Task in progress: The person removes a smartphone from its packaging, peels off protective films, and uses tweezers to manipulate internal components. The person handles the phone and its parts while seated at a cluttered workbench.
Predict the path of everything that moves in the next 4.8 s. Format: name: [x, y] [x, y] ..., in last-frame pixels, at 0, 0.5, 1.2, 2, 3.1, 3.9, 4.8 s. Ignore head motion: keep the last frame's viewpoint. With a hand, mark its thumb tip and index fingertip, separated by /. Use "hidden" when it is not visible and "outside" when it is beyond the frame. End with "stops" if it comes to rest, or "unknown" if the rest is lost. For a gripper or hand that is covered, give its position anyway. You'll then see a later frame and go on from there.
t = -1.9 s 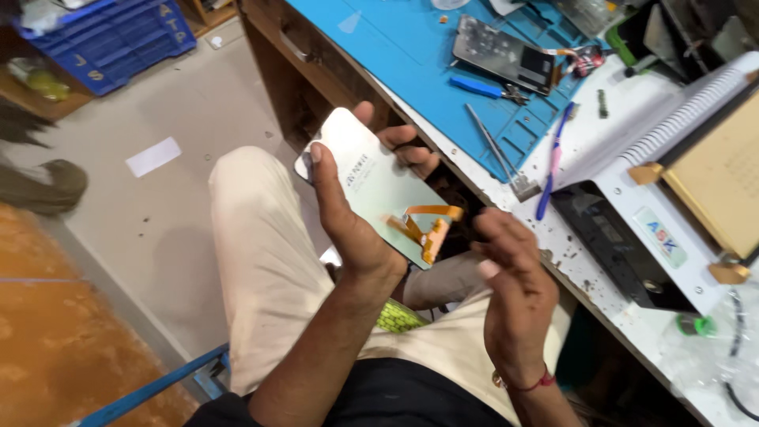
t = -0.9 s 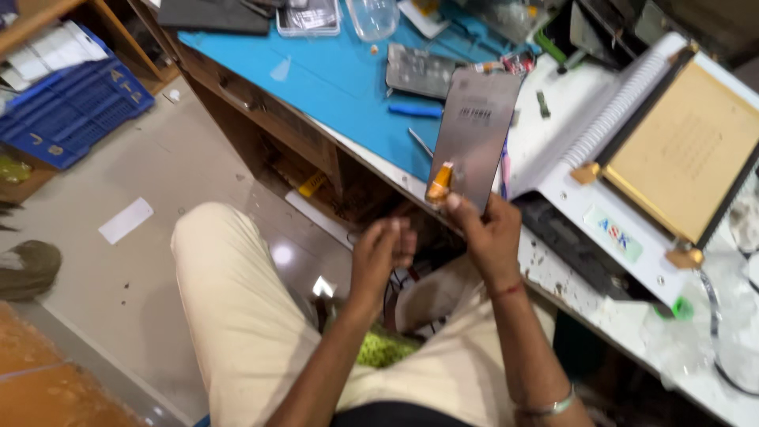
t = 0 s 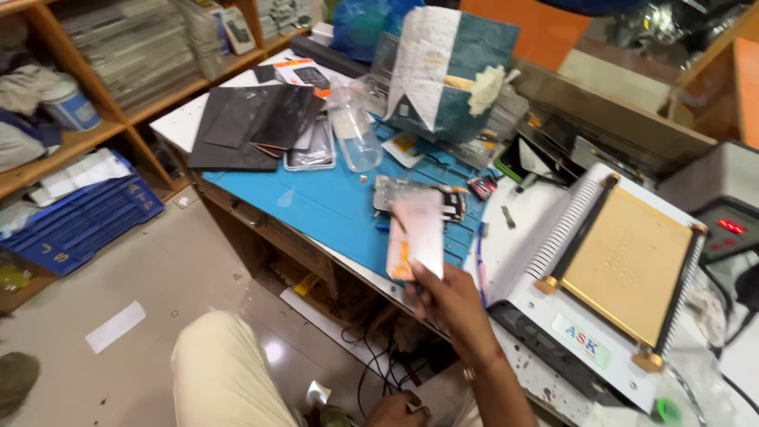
left hand: [426, 417]/[414, 415] [437, 424]/[436, 426] outside/[420, 419] outside/[441, 420] [314, 349]/[431, 330] [294, 371]/[403, 345] [300, 373]/[409, 345]
right hand: [418, 270]/[415, 287] [430, 351]/[427, 332] outside outside outside/[520, 389] [562, 420]/[543, 396] outside

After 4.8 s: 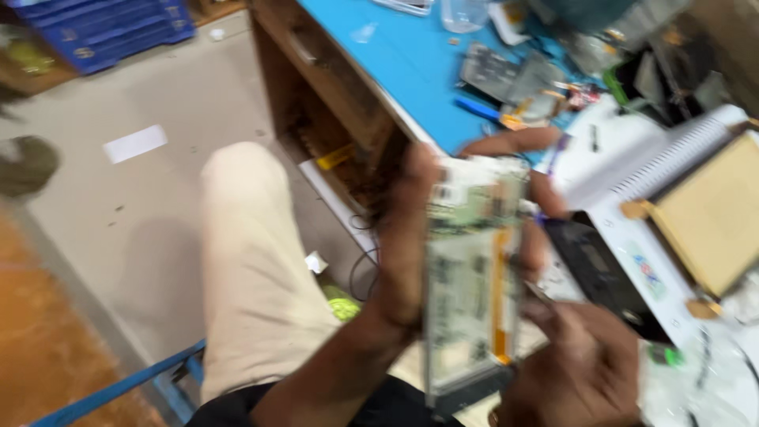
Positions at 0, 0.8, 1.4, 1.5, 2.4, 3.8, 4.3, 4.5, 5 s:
opened smartphone frame with exposed circuit board: [474, 282] [508, 299] [492, 302] [491, 300] [487, 311] [483, 323] [488, 329] [486, 328] [480, 319]
metal tweezers: hidden [505, 148] [625, 332] [611, 340] [587, 335] [583, 354] [601, 364] [598, 365] [589, 364]
left hand: [409, 142]/[535, 150] [460, 169]/[569, 197] [430, 181]/[553, 199] [431, 173]/[549, 197] [419, 187]/[546, 207] [440, 202]/[558, 222] [452, 231]/[563, 239] [447, 235]/[564, 247] [432, 241]/[556, 235]
right hand: [572, 316]/[562, 318] [472, 200]/[482, 178] [580, 323]/[572, 285] [596, 334]/[584, 297] [593, 355]/[599, 318] [543, 331]/[564, 332] [561, 345]/[573, 325] [559, 356]/[565, 333] [540, 370]/[564, 332]

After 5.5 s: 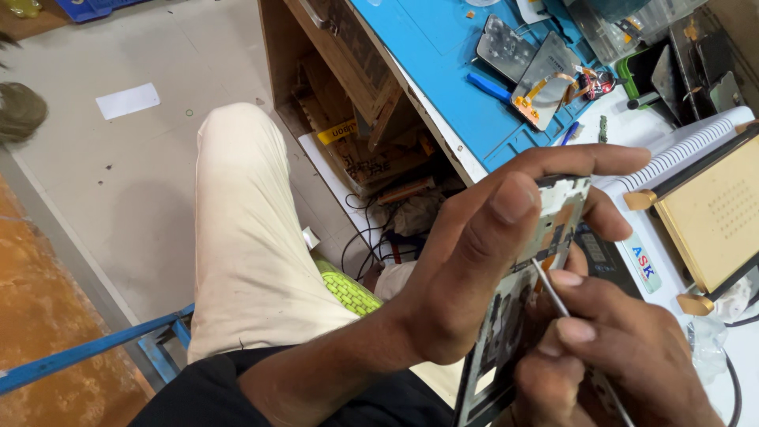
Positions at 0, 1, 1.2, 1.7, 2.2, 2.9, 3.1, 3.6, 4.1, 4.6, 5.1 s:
opened smartphone frame with exposed circuit board: [522, 297] [516, 311] [515, 314] [530, 309] [529, 306] [540, 302] [542, 304] [532, 299] [518, 277] [516, 281] [517, 288]
metal tweezers: [587, 350] [690, 412] [686, 410] [598, 360] [594, 358] [581, 369] [590, 365] [612, 365] [540, 355] [554, 355] [613, 351]
left hand: [482, 190]/[597, 186] [472, 135]/[620, 202] [471, 139]/[621, 201] [504, 174]/[622, 186] [504, 178]/[626, 182] [491, 198]/[625, 183] [493, 202]/[616, 194] [493, 208]/[621, 184] [488, 178]/[585, 146] [485, 176]/[586, 153] [483, 158]/[597, 164]
right hand: [553, 359]/[580, 346] [699, 425]/[690, 398] [723, 392]/[719, 373] [571, 348]/[600, 341] [564, 337]/[591, 331] [536, 345]/[573, 330] [558, 339]/[582, 322] [566, 333]/[575, 313] [517, 316]/[549, 303] [524, 318]/[554, 311] [577, 327]/[588, 298]

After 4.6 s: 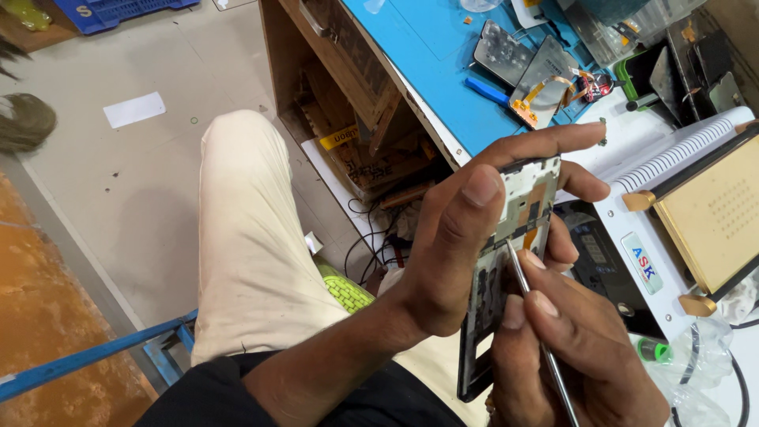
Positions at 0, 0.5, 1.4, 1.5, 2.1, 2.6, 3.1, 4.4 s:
opened smartphone frame with exposed circuit board: [506, 273] [508, 280] [488, 320] [488, 321] [486, 323] [487, 325] [494, 323] [501, 324]
metal tweezers: [546, 344] [602, 340] [657, 337] [657, 338] [656, 336] [657, 346] [661, 344] [662, 356]
left hand: [472, 174]/[572, 152] [472, 158]/[583, 162] [529, 165]/[612, 248] [528, 170]/[609, 250] [538, 173]/[618, 235] [543, 175]/[623, 242] [537, 174]/[626, 238] [544, 177]/[629, 245]
right hand: [517, 310]/[544, 302] [568, 318]/[578, 290] [585, 289]/[600, 285] [584, 284]/[601, 285] [595, 296]/[611, 279] [585, 301]/[595, 286] [605, 307]/[616, 288] [601, 297]/[619, 291]

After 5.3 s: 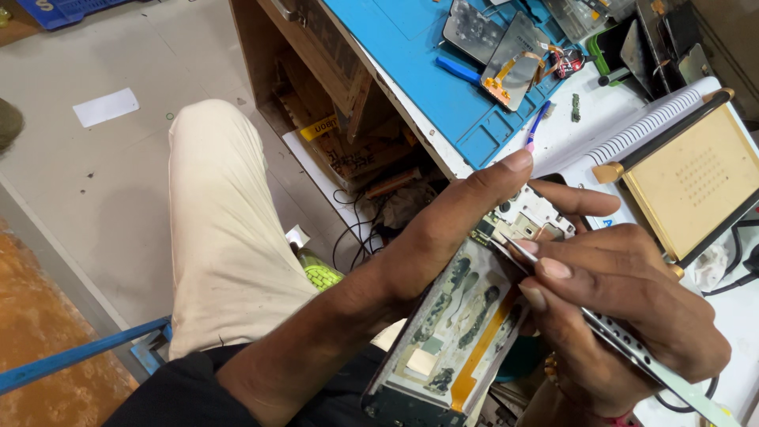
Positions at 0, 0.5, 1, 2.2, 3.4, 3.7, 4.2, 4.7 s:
opened smartphone frame with exposed circuit board: [471, 311] [479, 311] [474, 307] [477, 310] [480, 307] [480, 299] [485, 300] [486, 301]
metal tweezers: [614, 334] [629, 329] [623, 330] [619, 332] [605, 335] [557, 347] [569, 341] [564, 344]
left hand: [510, 154]/[595, 202] [518, 150]/[602, 207] [514, 150]/[596, 201] [516, 154]/[598, 208] [504, 144]/[592, 194] [486, 137]/[582, 178] [484, 135]/[580, 180] [475, 137]/[575, 168]
right hand: [523, 276]/[554, 267] [561, 276]/[573, 274] [552, 267]/[567, 264] [553, 272]/[568, 271] [543, 259]/[564, 256] [517, 284]/[540, 270] [520, 274]/[541, 259] [517, 282]/[540, 265]

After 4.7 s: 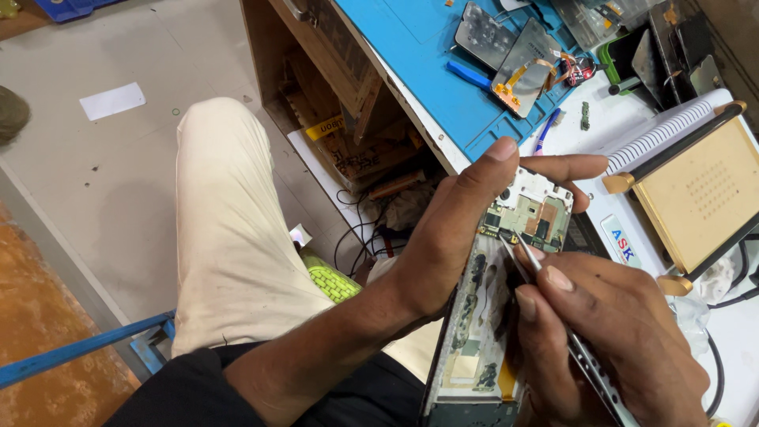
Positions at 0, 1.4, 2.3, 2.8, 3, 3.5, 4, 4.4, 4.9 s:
opened smartphone frame with exposed circuit board: [498, 304] [517, 252] [515, 246] [509, 240] [509, 240] [515, 243] [509, 244] [510, 239] [515, 244]
metal tweezers: [576, 348] [548, 340] [551, 345] [543, 335] [544, 334] [631, 316] [583, 311] [583, 312] [587, 301]
left hand: [491, 143]/[587, 174] [472, 163]/[557, 121] [480, 161]/[553, 114] [472, 166]/[544, 111] [469, 167]/[541, 113] [489, 179]/[548, 115] [510, 221]/[559, 118] [528, 229]/[565, 123] [521, 236]/[572, 126]
right hand: [529, 286]/[553, 270] [523, 291]/[530, 271] [527, 304]/[529, 277] [508, 283]/[507, 255] [513, 281]/[509, 251] [636, 298]/[633, 267] [517, 271]/[563, 244] [512, 268]/[564, 239] [517, 252]/[569, 246]

